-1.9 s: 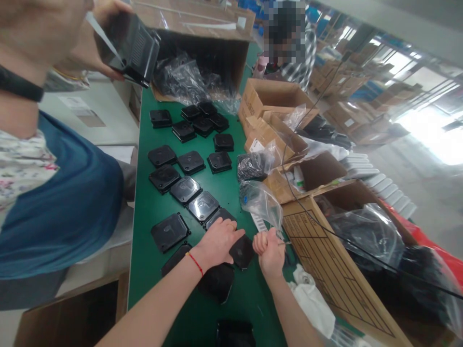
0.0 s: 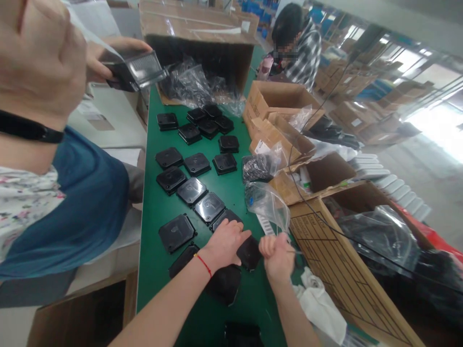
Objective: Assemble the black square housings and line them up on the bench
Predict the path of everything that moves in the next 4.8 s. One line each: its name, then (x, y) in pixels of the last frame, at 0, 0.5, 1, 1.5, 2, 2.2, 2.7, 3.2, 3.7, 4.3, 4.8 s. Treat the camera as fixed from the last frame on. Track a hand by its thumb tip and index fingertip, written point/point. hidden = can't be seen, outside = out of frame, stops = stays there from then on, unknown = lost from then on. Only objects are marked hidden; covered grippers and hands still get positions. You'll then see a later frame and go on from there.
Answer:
thin metal tool: (288, 251) (300, 254) (288, 243) (284, 238) (290, 243) (296, 248) (329, 280) (299, 292) (278, 308) (291, 313) (287, 312)
black square housing: (224, 283) (224, 283) (224, 283) (224, 283) (224, 283) (224, 283) (224, 283) (224, 283) (226, 292) (232, 293) (234, 293)
left hand: (240, 266)/(247, 240) (240, 266)/(247, 240) (240, 266)/(246, 240) (241, 265)/(248, 237) (241, 263)/(247, 237) (241, 265)/(248, 236) (245, 259)/(239, 234) (213, 304)/(219, 260) (234, 319)/(219, 275) (226, 303)/(240, 282) (235, 315)/(237, 269)
right hand: (281, 233)/(274, 258) (287, 230)/(277, 255) (285, 227)/(277, 253) (281, 225)/(275, 250) (285, 226)/(277, 251) (284, 226)/(276, 251) (326, 256)/(311, 285) (290, 267)/(283, 300) (275, 281)/(264, 317) (285, 286)/(274, 325) (281, 290)/(273, 327)

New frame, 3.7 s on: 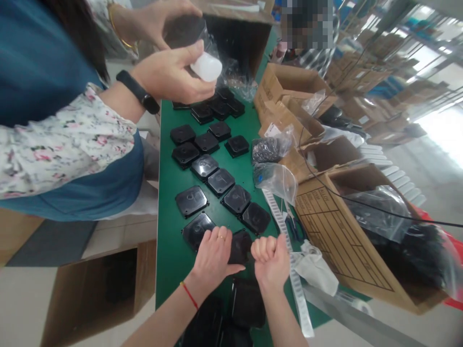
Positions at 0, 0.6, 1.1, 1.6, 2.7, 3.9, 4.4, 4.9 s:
thin metal tool: (285, 253) (297, 255) (292, 256) (296, 257) (285, 255) hidden (286, 246) hidden
left hand: (242, 268)/(230, 234) (237, 254)/(249, 240) (243, 266)/(246, 231) (242, 257)/(242, 227) stops
right hand: (284, 232)/(272, 260) (293, 235)/(281, 264) (288, 239)/(279, 268) (284, 239)/(274, 265) (282, 239)/(273, 265) (259, 242)/(256, 261) (285, 227)/(274, 252) unknown

